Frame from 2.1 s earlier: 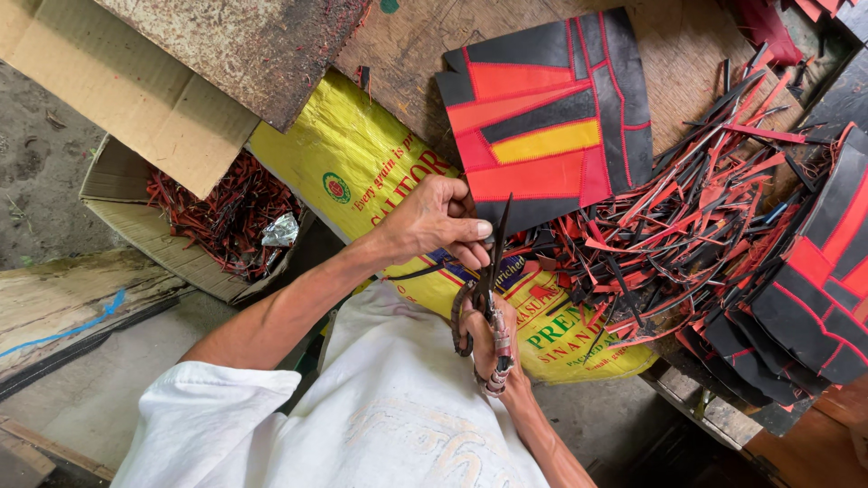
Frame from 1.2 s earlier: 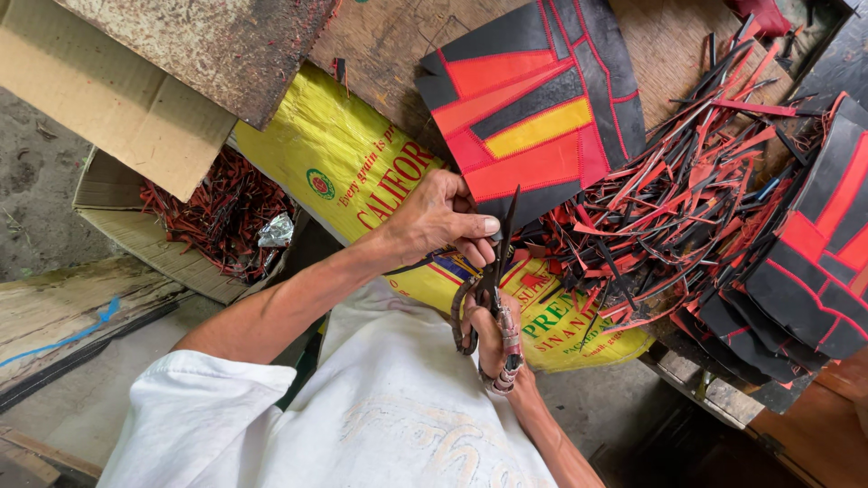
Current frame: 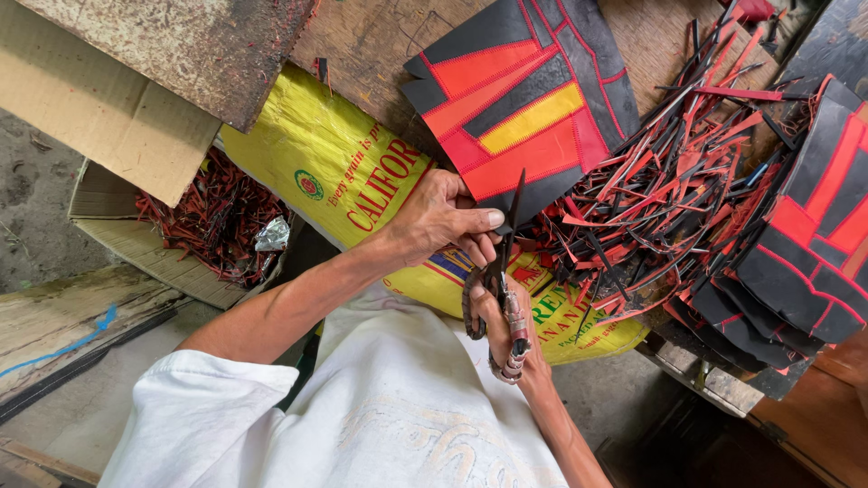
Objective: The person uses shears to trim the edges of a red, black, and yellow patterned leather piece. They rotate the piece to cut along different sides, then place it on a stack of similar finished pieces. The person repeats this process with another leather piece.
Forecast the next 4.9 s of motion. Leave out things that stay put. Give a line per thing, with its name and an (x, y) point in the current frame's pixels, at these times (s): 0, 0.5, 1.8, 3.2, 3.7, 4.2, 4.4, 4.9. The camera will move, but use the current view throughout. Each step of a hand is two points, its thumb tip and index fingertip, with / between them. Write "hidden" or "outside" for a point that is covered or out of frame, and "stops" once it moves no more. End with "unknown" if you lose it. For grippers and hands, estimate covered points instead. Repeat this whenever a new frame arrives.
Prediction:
large shears with wrapped handles: (496, 272) (494, 271) (496, 292) (601, 277) (593, 273) (596, 283) (596, 295) (598, 308)
red and black leather piece with wide yellow stripe: (523, 106) (527, 103) (533, 93) (502, 79) (496, 88) outside outside outside
left hand: (495, 217)/(497, 219) (497, 215)/(498, 216) (501, 186)/(497, 201) (455, 173)/(433, 202) (452, 86)/(416, 23) outside outside outside
right hand: (478, 292)/(479, 304) (474, 292)/(473, 298) (468, 296)/(470, 334) (550, 284)/(552, 308) (554, 277)/(556, 298) (559, 284)/(552, 306) (559, 296)/(553, 313) (564, 304)/(556, 318)

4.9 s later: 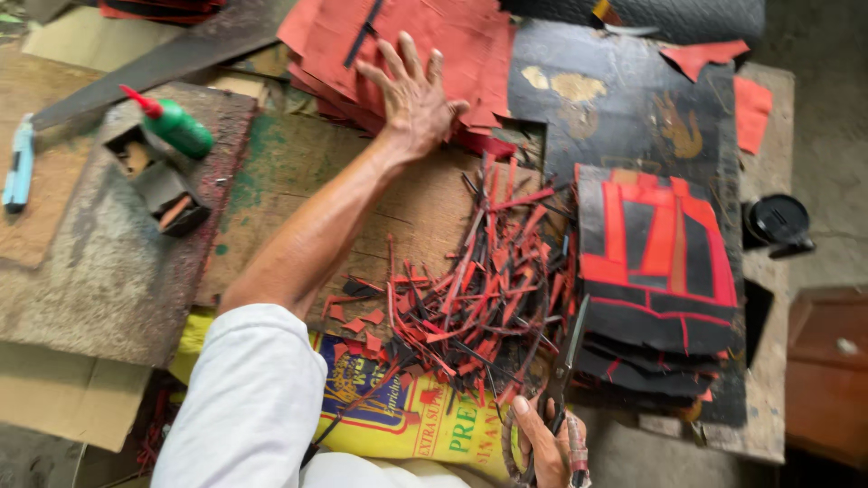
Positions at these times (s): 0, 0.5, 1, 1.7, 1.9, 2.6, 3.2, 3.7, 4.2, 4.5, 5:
large shears with wrapped handles: (555, 393) (636, 436) (648, 445) (518, 371) (449, 356) (388, 334) (389, 335) (385, 320) (377, 314) (384, 318) (472, 362)
red and black leather piece with wide yellow stripe: (404, 47) (412, 117) stops
red and black leather piece with brown stripe: (655, 258) (639, 251) (655, 232) (408, 283) (408, 283) (429, 286) (423, 286) (428, 285) (431, 285) (424, 284) (381, 267)
left hand: (466, 106)/(435, 46) (584, 322)/(598, 297) (643, 277)/(663, 260) (315, 328)/(312, 307) (333, 271)/(335, 256) (353, 258)/(346, 253) (343, 257)/(344, 253) (352, 245)/(348, 243) (358, 247)/(353, 239) (347, 243)/(346, 236) (405, 348)/(412, 299)
right hand: (522, 402)/(523, 419) (594, 428)/(584, 455) (596, 440)/(591, 461) (484, 400)/(488, 417) (456, 376)/(436, 405) (393, 342)/(392, 388) (386, 344)/(393, 389) (400, 318)/(388, 370) (386, 317)/(380, 367) (382, 327)/(389, 368) (448, 373)/(447, 416)

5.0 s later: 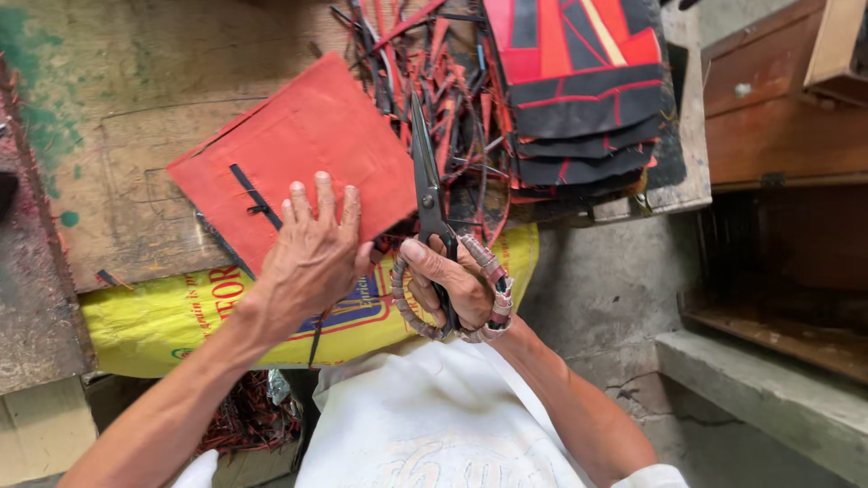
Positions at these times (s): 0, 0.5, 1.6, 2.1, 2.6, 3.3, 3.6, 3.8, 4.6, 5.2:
large shears with wrapped handles: (434, 224) (483, 215) (437, 283) (434, 268) (472, 248) (459, 228) (462, 228) (441, 234) (463, 230) (444, 190)
red and black leather piece with brown stripe: (296, 169) (315, 146) (288, 140) (287, 149) (310, 187) (282, 159) (218, 174) (293, 212) (341, 237) (278, 119)
left hand: (363, 243)/(347, 190) (183, 147)/(182, 104) (350, 189)/(338, 163) (341, 195)/(346, 162) (372, 307)/(380, 318) (244, 187)/(231, 154) (162, 208)/(148, 174) (227, 234)/(217, 205) (271, 250)/(265, 220) (213, 130)/(184, 58)
right hand: (414, 244)/(430, 284) (478, 176)/(458, 202) (436, 321)/(427, 316) (412, 294)/(424, 302) (446, 265)/(462, 291) (436, 259)/(456, 273) (452, 261)/(455, 269) (419, 259)/(416, 266) (420, 223)/(411, 222) (418, 208)/(427, 242)

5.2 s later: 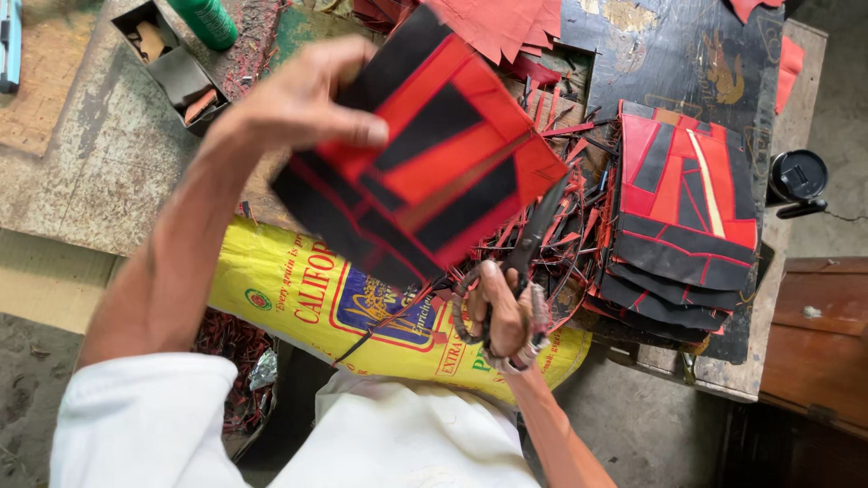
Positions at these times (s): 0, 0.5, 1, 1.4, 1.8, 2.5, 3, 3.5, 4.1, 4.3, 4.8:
large shears with wrapped handles: (518, 266) (508, 300) (487, 334) (485, 299) (487, 298) (485, 323) (491, 348) (481, 333) (474, 342) (474, 340) (490, 354)
red and black leather piece with brown stripe: (420, 152) (433, 166) (391, 125) (408, 156) (401, 153) (390, 198) (380, 206) (388, 208) (384, 231) (382, 234) (394, 244)
left hand: (380, 138)/(389, 84) (434, 259)/(467, 238) (452, 183)/(460, 172) (442, 202)/(451, 179) (436, 200)/(443, 175) (435, 239)/(449, 227) (410, 257)/(410, 244) (412, 275)/(417, 268) (384, 283)/(405, 274) (394, 287)/(403, 268) (403, 307)/(421, 290)
right hand: (489, 269)/(483, 301) (479, 309)/(483, 340) (465, 365)/(469, 370) (458, 313)/(467, 318) (462, 311)/(468, 323) (471, 345)/(471, 359) (472, 369)/(477, 384) (459, 354)/(465, 364) (464, 364)/(465, 376) (464, 363)/(465, 373) (469, 354)/(469, 364)

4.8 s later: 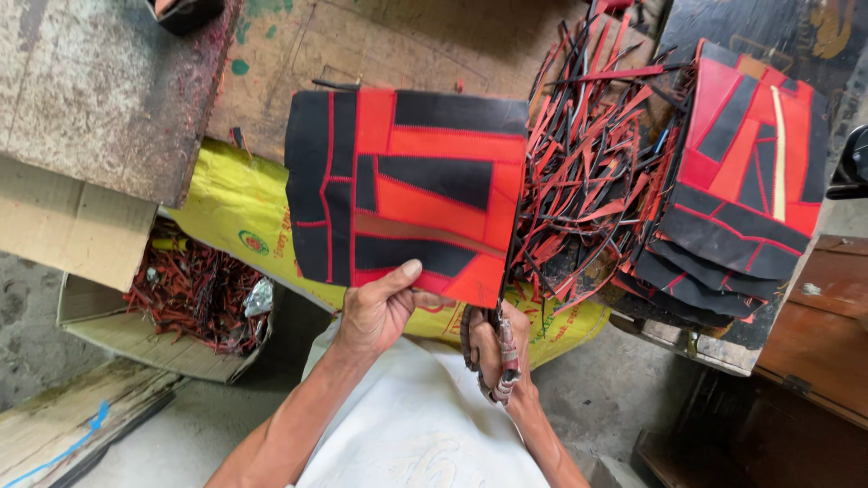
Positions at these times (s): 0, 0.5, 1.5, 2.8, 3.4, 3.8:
large shears with wrapped handles: (498, 319) (517, 318) (535, 304) (549, 274) (495, 281) (494, 282)
red and black leather piece with brown stripe: (407, 194) (427, 223) (443, 239) (395, 122) (401, 120) (402, 120)
left hand: (412, 264)/(432, 246) (416, 287)/(429, 262) (422, 297)/(436, 269) (440, 187)/(457, 167) (442, 185)/(462, 159) (446, 184)/(466, 158)
right hand: (475, 317)/(475, 326) (494, 295)/(489, 295) (505, 281)/(500, 277) (513, 282)/(506, 289) (467, 299)/(476, 306) (470, 296)/(475, 310)

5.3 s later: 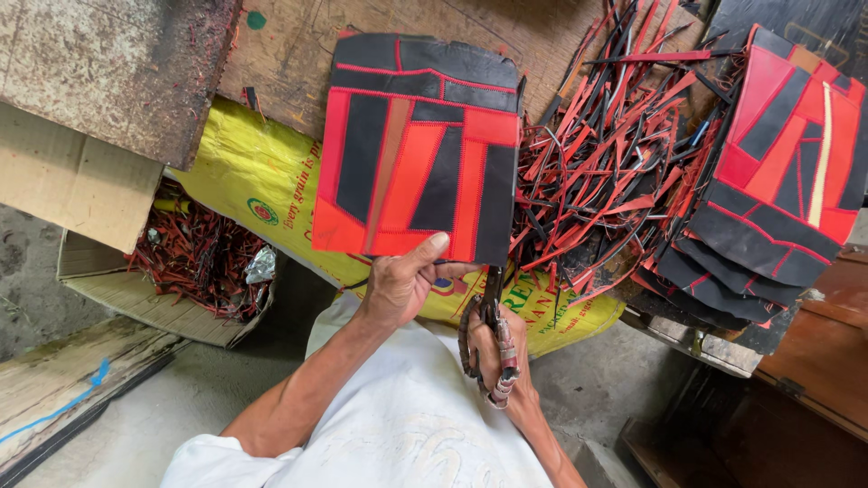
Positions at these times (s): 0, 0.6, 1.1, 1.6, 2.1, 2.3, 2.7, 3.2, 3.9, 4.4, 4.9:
large shears with wrapped handles: (491, 298) (515, 303) (517, 310) (517, 308) (520, 285) (503, 303) (504, 283) (507, 270) (506, 273) (550, 225) (542, 204)
red and black leather piece with brown stripe: (419, 149) (441, 196) (447, 195) (449, 189) (432, 140) (444, 149) (424, 165) (428, 172) (435, 169) (421, 153) (415, 119)
left hand: (434, 236)/(458, 235) (440, 276)/(461, 258) (440, 280)/(459, 257) (442, 274)/(461, 252) (437, 238)/(460, 243) (443, 241)/(467, 249) (421, 244)/(446, 247) (420, 250)/(445, 242) (427, 248)/(450, 235) (337, 183)/(350, 153) (359, 241)/(410, 187)
right hand: (476, 322)/(477, 331) (484, 298)/(484, 305) (495, 288)/(484, 301) (489, 289)/(483, 293) (490, 311)/(496, 315) (476, 302)/(468, 302) (474, 302)/(467, 298) (478, 271)/(463, 267) (484, 253)/(474, 268) (555, 225)/(512, 236) (497, 215)/(496, 231)

